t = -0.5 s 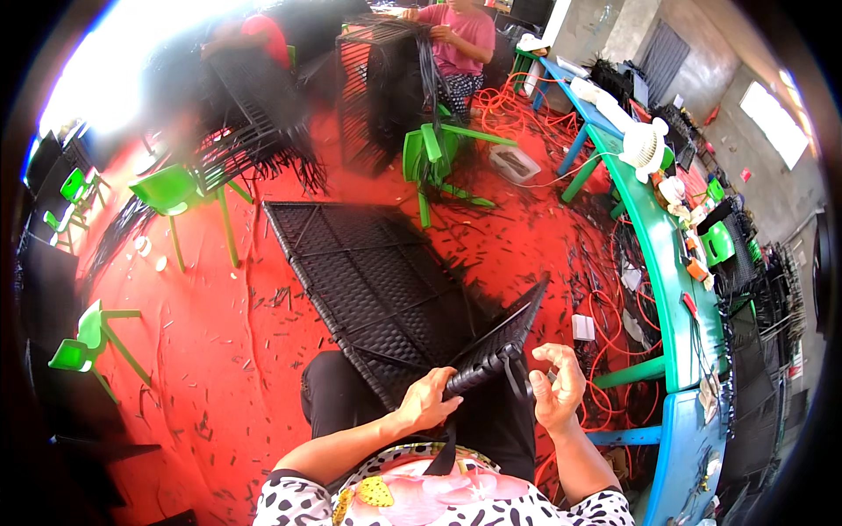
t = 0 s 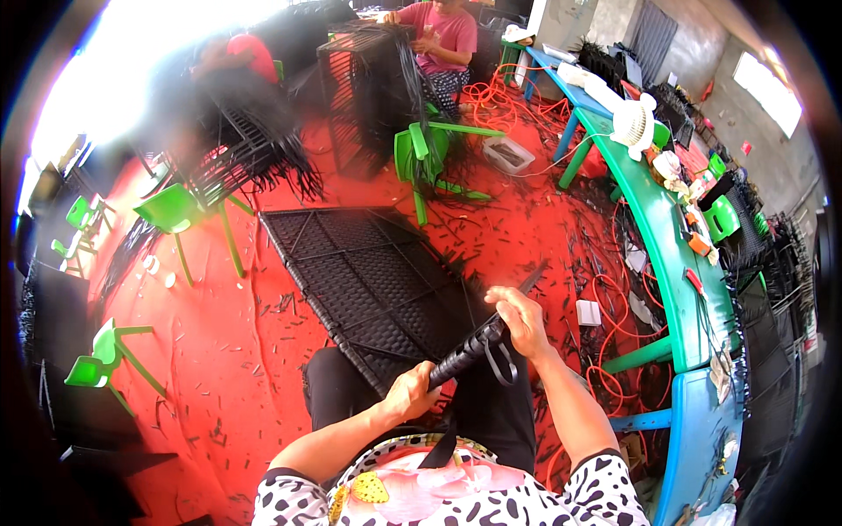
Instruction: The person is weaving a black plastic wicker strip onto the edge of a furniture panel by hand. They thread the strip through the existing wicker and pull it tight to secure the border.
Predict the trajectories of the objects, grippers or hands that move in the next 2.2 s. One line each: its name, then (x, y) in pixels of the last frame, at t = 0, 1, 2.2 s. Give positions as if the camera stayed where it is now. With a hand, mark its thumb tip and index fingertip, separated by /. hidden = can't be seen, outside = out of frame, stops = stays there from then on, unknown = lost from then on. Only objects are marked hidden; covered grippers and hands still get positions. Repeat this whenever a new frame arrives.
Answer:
black woven wicker furniture panel: (384, 297) (400, 236) (449, 230)
left hand: (439, 388)/(434, 368) (363, 309)/(358, 283) (401, 294)/(406, 272)
right hand: (499, 301)/(494, 292) (483, 277)/(469, 292) (522, 321)/(507, 317)

